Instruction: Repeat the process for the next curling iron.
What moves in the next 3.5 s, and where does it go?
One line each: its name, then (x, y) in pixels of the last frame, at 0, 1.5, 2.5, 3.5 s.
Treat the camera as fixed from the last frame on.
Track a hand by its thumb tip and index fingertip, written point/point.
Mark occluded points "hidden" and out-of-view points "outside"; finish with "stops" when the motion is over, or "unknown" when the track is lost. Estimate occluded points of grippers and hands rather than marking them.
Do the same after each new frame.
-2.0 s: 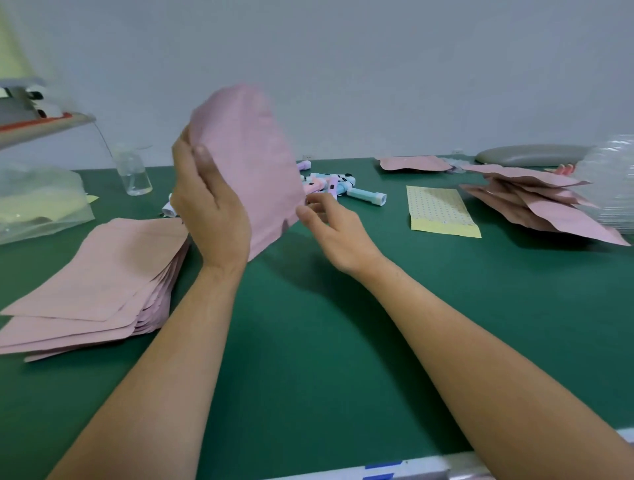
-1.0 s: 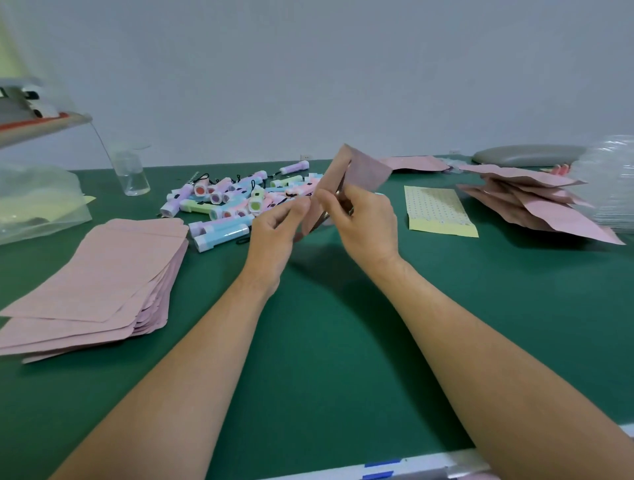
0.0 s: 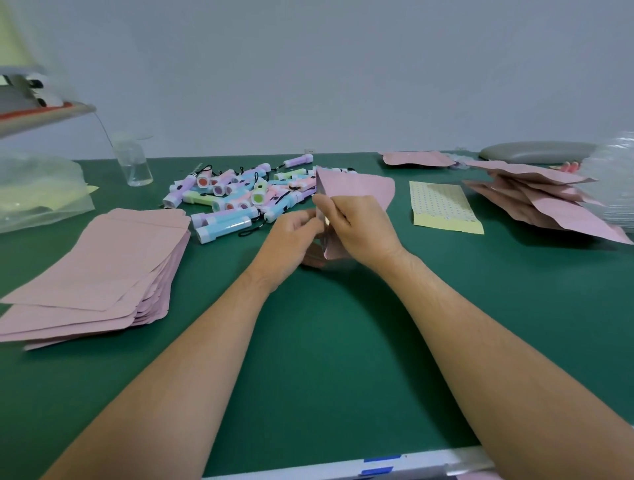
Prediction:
pink foil-lined pouch: (349, 196) (324, 194) (324, 185) (313, 182)
left hand: (322, 220)/(334, 230) (305, 222)/(313, 198) (298, 222)/(307, 231) (286, 219)/(278, 167)
right hand: (319, 195)/(335, 231) (328, 205)/(335, 216) (345, 204)/(341, 184) (335, 211)/(336, 239)

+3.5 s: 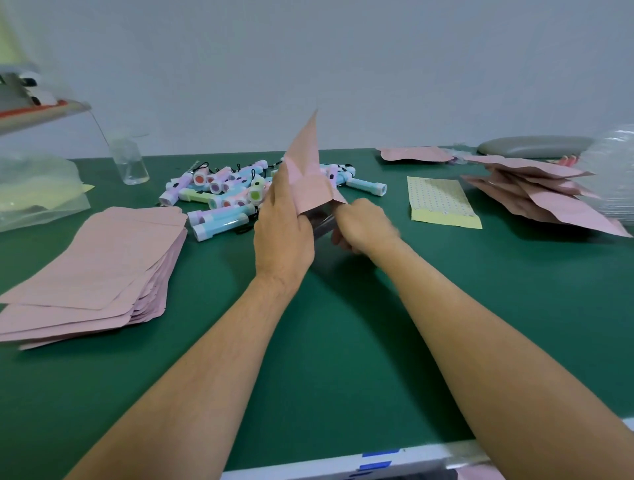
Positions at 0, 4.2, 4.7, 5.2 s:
pink foil-lined pouch: (310, 178) hidden (251, 192) (262, 195)

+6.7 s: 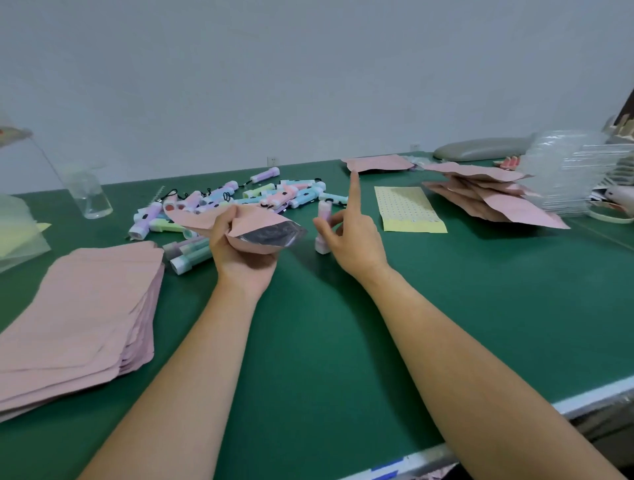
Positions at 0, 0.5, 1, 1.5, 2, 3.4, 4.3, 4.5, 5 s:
pink foil-lined pouch: (241, 223) (243, 221) (249, 223) (249, 222) (244, 220) (255, 218) (262, 217) (261, 216) (257, 214)
lilac mini flashlight-shaped toy: (323, 227) (331, 211) (341, 210) (335, 210) (328, 210) hidden hidden hidden hidden
left hand: (246, 206)/(251, 208) (251, 205)/(255, 205) (255, 205)/(259, 205) (254, 205)/(264, 206) (249, 203)/(253, 207) (262, 208)/(287, 208) (255, 205)/(275, 212) unknown
right hand: (318, 218)/(354, 176) (330, 207)/(333, 214) (341, 198)/(336, 214) (323, 200)/(320, 187) (317, 203)/(324, 197) (287, 227)/(289, 235) (286, 248)/(267, 238) unknown

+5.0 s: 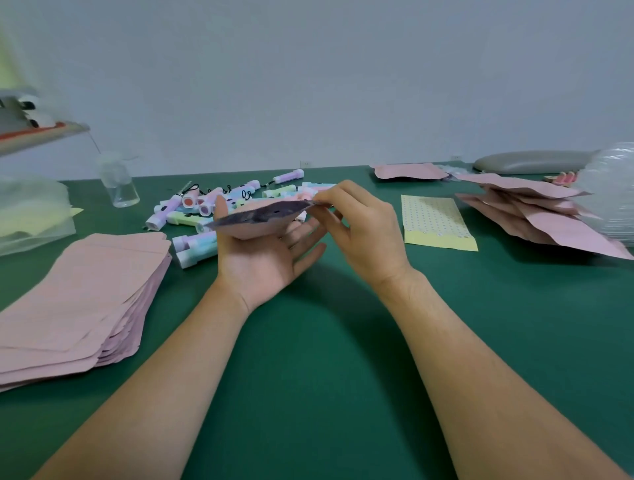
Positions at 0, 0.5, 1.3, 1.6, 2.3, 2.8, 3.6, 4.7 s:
pink foil-lined pouch: (263, 213) (323, 242) (311, 268) (314, 267) (307, 272) (310, 277) (315, 272) (322, 292)
left hand: (239, 198)/(301, 211) (268, 196)/(289, 213) (293, 214)/(298, 231) (290, 210)/(298, 226) (292, 202)/(301, 215) (289, 203)/(317, 223) (278, 208)/(296, 222) (313, 233)/(299, 222)
right hand: (322, 202)/(321, 200) (374, 192)/(378, 216) (352, 217)/(352, 235) (357, 212)/(339, 225) (342, 215)/(342, 246) (326, 221)/(323, 243) (354, 216)/(349, 234) (323, 232)/(345, 202)

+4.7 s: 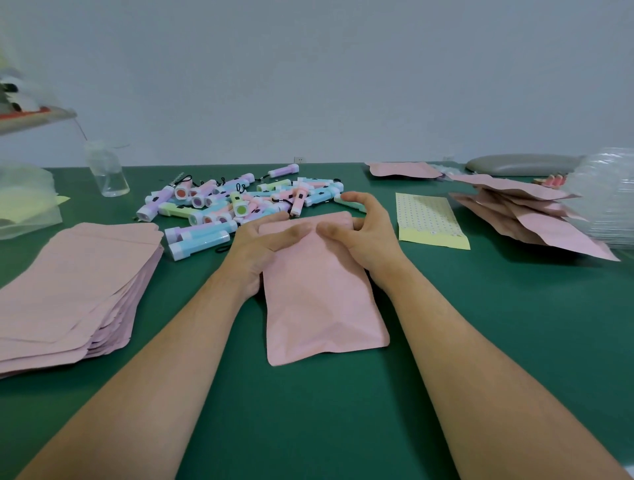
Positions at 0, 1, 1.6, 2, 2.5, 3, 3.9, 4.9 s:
left hand: (310, 227)/(295, 216) (300, 212)/(295, 235) (301, 216)/(298, 239) (302, 217)/(301, 236) (301, 216)/(300, 235) (302, 218)/(303, 236) (313, 240)/(311, 223) (316, 223)/(315, 220)
right hand: (320, 227)/(342, 197) (337, 210)/(340, 213) (430, 238)/(441, 231) (439, 236)/(443, 228) (436, 226)/(444, 229) (462, 225)/(453, 216) (403, 207)/(380, 198) (328, 227)/(325, 232)

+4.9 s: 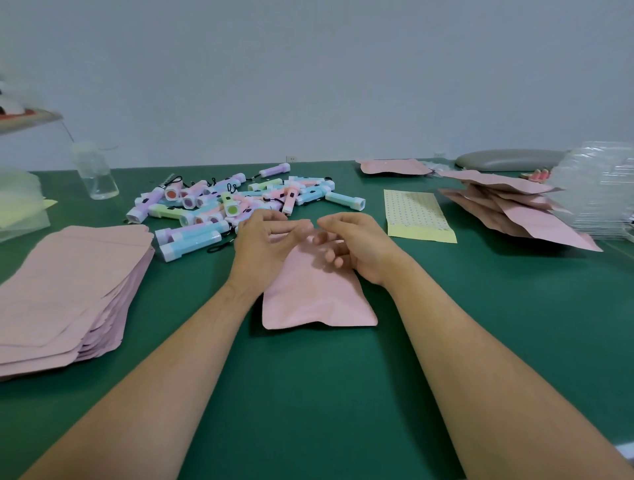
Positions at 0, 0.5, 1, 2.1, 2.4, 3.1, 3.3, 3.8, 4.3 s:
pink foil-lined pouch: (315, 283) (315, 283) (315, 283) (312, 285) (311, 288) (293, 228) (347, 166) (537, 164) (539, 185)
small round sticker: (313, 229) (313, 236) (306, 240) hidden hidden (279, 217) (319, 210) (425, 192) (537, 173)
left hand: (306, 221)/(306, 218) (312, 228)/(302, 196) (306, 231)/(302, 193) (272, 230)/(273, 220) (284, 237)/(278, 227) (228, 204)/(220, 195) (216, 203)/(181, 197) (240, 217)/(194, 197) (243, 219)/(219, 200)
right hand: (319, 224)/(316, 230) (306, 223)/(303, 237) (309, 236)/(306, 243) (301, 257)/(304, 263) (299, 259)/(307, 246) (329, 251)/(327, 255) (382, 188)/(380, 202) (524, 170)/(509, 182) (472, 203)/(480, 204)

